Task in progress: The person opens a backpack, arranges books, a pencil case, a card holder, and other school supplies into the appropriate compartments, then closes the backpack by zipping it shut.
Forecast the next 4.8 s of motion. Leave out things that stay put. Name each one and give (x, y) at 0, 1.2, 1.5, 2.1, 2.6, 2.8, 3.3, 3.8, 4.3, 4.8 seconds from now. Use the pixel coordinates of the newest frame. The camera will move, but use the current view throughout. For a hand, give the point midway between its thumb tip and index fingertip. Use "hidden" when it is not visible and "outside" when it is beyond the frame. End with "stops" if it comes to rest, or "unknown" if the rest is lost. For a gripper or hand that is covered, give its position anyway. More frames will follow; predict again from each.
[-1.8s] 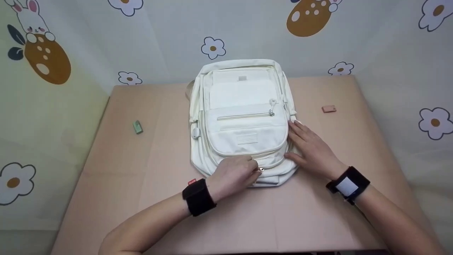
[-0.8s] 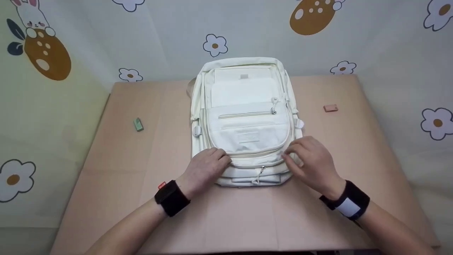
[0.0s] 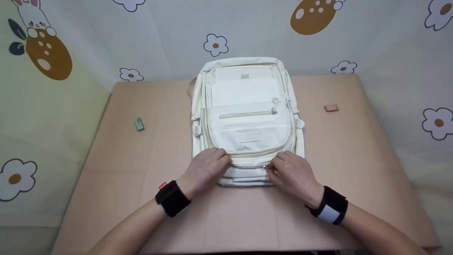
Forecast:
left hand: (226, 164) (256, 170) (255, 168) (252, 165) (255, 166) (267, 167) (280, 158) (279, 158) stops
right hand: (270, 170) (284, 165) (285, 166) (299, 153) (301, 149) (301, 149) (300, 149) (299, 139) (298, 124) (297, 126)

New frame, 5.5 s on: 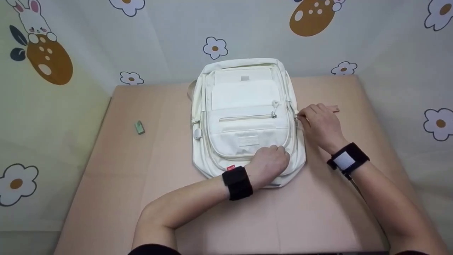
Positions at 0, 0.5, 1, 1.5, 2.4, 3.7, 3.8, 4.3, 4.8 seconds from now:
left hand: (277, 161) (276, 162) (276, 162) (277, 149) (272, 136) unknown
right hand: (297, 118) (291, 102) (291, 104) (291, 105) (285, 110) (287, 111) (287, 111) (291, 120) (292, 130)

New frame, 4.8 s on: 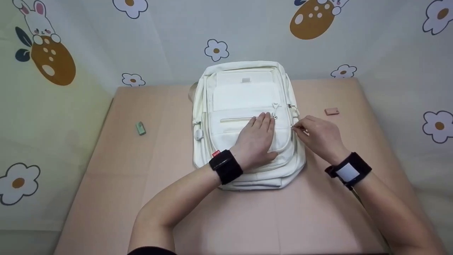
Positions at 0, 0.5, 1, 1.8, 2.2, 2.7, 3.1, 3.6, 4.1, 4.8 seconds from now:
left hand: (273, 138) (260, 145) unknown
right hand: (292, 131) (292, 130) (293, 131) (291, 152) (291, 151) (291, 152) (291, 154) (281, 162) (275, 163) (278, 163)

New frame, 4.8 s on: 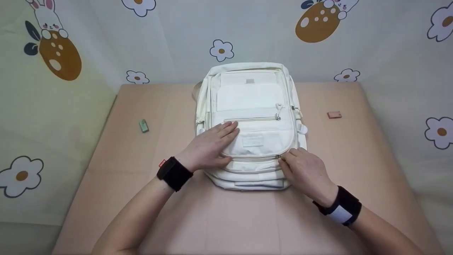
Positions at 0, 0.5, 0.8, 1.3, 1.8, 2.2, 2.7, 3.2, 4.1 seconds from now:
right hand: (280, 164) (279, 166) (271, 168) (249, 168) (259, 159) (273, 155) stops

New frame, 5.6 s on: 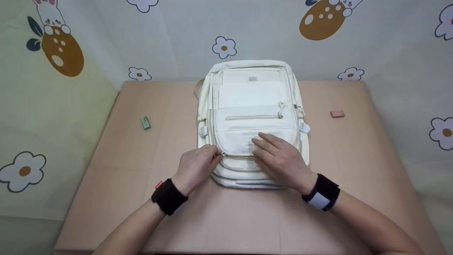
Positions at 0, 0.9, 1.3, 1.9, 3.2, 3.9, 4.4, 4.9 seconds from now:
left hand: (218, 160) (216, 158) (209, 146) (208, 142) (207, 115) (215, 135) stops
right hand: (253, 157) (242, 157) (243, 157) (232, 152) (231, 151) (229, 152) (266, 145) (290, 144)

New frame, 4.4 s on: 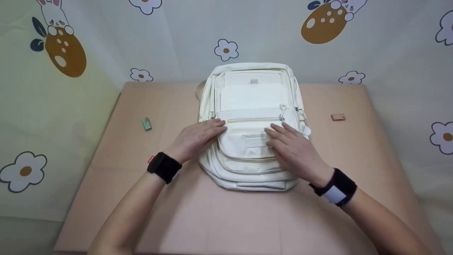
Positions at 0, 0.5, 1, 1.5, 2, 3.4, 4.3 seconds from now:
pink eraser: (338, 117) (338, 117) (338, 117) (338, 117) hidden (335, 111) (268, 115)
left hand: (219, 136) (219, 136) (221, 137) (225, 119) (222, 108) (222, 102) (222, 100)
right hand: (267, 148) (291, 147) (296, 126) (302, 113) (327, 110) (329, 112) (267, 119)

